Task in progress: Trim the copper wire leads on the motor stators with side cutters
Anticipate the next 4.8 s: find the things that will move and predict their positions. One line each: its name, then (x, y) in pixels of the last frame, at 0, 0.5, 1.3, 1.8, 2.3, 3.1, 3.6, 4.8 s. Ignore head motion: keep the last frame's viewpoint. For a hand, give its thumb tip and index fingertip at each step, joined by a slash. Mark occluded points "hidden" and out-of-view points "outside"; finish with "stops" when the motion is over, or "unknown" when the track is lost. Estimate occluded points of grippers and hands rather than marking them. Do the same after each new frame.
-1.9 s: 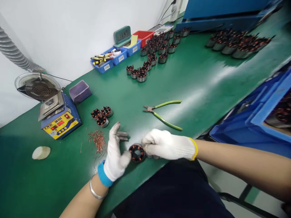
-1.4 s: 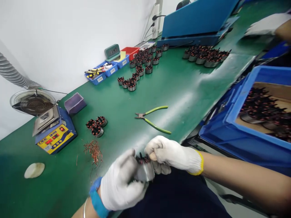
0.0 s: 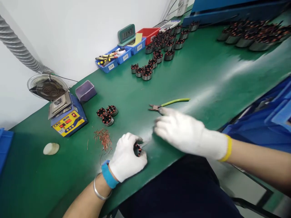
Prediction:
green-handled side cutters: (164, 107) (165, 113) (162, 153) (156, 144) (156, 122) (156, 122) (150, 135) (171, 114)
copper-wound motor stator: (138, 148) (131, 145) (131, 143) (131, 144) (127, 148) (173, 59) stops
copper-wound motor stator: (107, 119) (107, 119) (107, 119) (107, 119) (107, 119) (107, 119) (109, 125) (138, 149)
left hand: (139, 152)/(142, 143) (133, 142)/(134, 147) (134, 140)/(136, 145) (134, 141)/(135, 146) (105, 137)/(106, 127) (117, 130)/(111, 122) (115, 126)/(113, 125) (142, 153)/(125, 123)
right hand: (161, 129)/(161, 132) (178, 121)/(170, 110) (169, 168)/(158, 163) (160, 154)/(145, 138) (129, 157)/(126, 143) (132, 106)/(131, 93) (151, 142)/(140, 127) (138, 130)/(141, 131)

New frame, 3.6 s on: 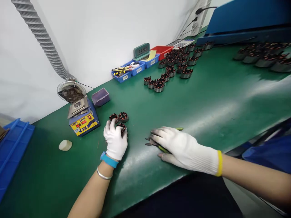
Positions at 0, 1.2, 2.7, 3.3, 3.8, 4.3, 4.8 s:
green-handled side cutters: (160, 144) (183, 126) stops
copper-wound motor stator: (120, 129) (148, 156) (152, 161) (153, 161) (153, 159) (159, 160) (161, 160)
left hand: (125, 131)/(124, 130) (150, 161)/(136, 130) (155, 162)/(155, 159) (153, 161)/(156, 161) (155, 162)/(156, 156) (162, 161)/(159, 155) (146, 149)/(158, 155)
right hand: (160, 151)/(150, 135) (149, 138)/(151, 140) (161, 159)/(172, 167) (169, 150)/(165, 141) (159, 160)/(164, 166) (171, 163)/(178, 171) (171, 164)/(181, 170)

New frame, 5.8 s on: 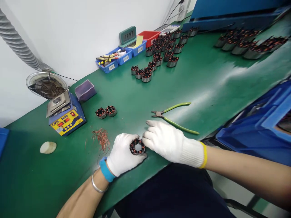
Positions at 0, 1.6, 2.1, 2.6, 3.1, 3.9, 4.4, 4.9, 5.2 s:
green-handled side cutters: (170, 116) hidden (153, 142) (156, 122) (150, 133) (162, 120) stops
copper-wound motor stator: (138, 147) (131, 142) (130, 142) (128, 140) (167, 67) stops
copper-wound motor stator: (111, 111) (111, 111) (111, 111) (111, 111) (111, 111) (137, 156) (135, 156) (135, 157) (135, 154)
left hand: (142, 152)/(140, 139) (133, 138)/(133, 142) (132, 138)/(132, 140) (105, 129)/(106, 124) (117, 120)/(110, 112) (144, 173)/(129, 139) (139, 161)/(129, 136) (136, 164)/(126, 134) (138, 162)/(126, 133)

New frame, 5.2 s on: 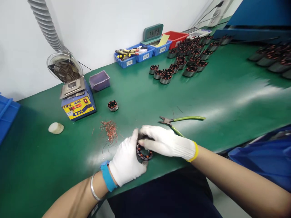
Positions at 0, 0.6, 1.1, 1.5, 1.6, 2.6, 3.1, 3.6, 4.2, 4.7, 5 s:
copper-wound motor stator: (144, 151) (143, 151) (143, 151) (146, 150) (146, 150) (148, 151) (149, 151) (149, 151) (150, 151) (150, 152) (151, 150)
left hand: (145, 161)/(137, 129) (145, 158)/(133, 125) (144, 159)/(136, 127) (148, 154)/(149, 140) (148, 154)/(150, 145) (145, 151)/(149, 148) (147, 150)/(151, 151) (145, 152)/(149, 148) (148, 150)/(151, 152) (148, 157)/(150, 147) (141, 151)/(137, 127)
right hand: (142, 139)/(142, 140) (146, 136)/(149, 139) (152, 163)/(146, 140) (155, 149)/(156, 153) (155, 149)/(156, 153) (160, 144)/(162, 147) (168, 153)/(164, 150) (157, 140)/(156, 145) (153, 152)/(156, 153) (154, 153)/(157, 158) (157, 154)/(161, 161)

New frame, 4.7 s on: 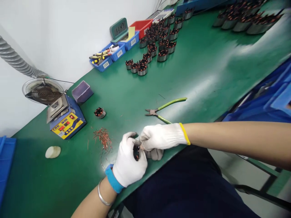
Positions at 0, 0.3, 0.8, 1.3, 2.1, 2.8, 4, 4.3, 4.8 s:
green-handled side cutters: (162, 113) (162, 113) (162, 113) (162, 113) (162, 113) (162, 113) (162, 113) (163, 110) (120, 89)
copper-wound motor stator: (137, 152) (136, 148) (140, 153) (146, 157) (145, 158) (98, 142) (135, 149) stops
left hand: (141, 155)/(140, 145) (125, 155)/(122, 130) (145, 157)/(141, 149) (124, 151)/(138, 152) (145, 163)/(148, 152) (107, 137)/(94, 130) (139, 145)/(133, 132) (173, 125)/(175, 127) (122, 86)/(119, 83)
right hand: (144, 150)/(147, 155) (146, 151)/(151, 156) (150, 155)/(157, 162) (157, 159)/(166, 165) (149, 158)/(158, 165) unknown

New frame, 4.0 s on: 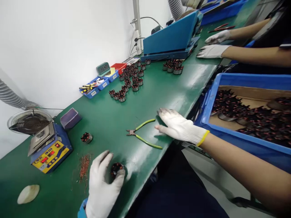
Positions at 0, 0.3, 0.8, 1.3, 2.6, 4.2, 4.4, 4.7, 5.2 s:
green-handled side cutters: (141, 133) (140, 130) (102, 118) hidden (138, 124) (136, 122) (137, 137) (139, 172) (128, 163)
copper-wound motor stator: (118, 171) (118, 171) (119, 170) (119, 170) (120, 169) (113, 168) (113, 167) (114, 168) (107, 173)
left hand: (120, 166)/(115, 154) (147, 144)/(149, 145) (101, 117)/(99, 114) unknown
right hand: (158, 125)/(162, 110) (165, 120)/(170, 106) (132, 134)/(133, 111) (116, 118)/(121, 106) (125, 162)/(125, 165) (139, 126)/(135, 117) unknown

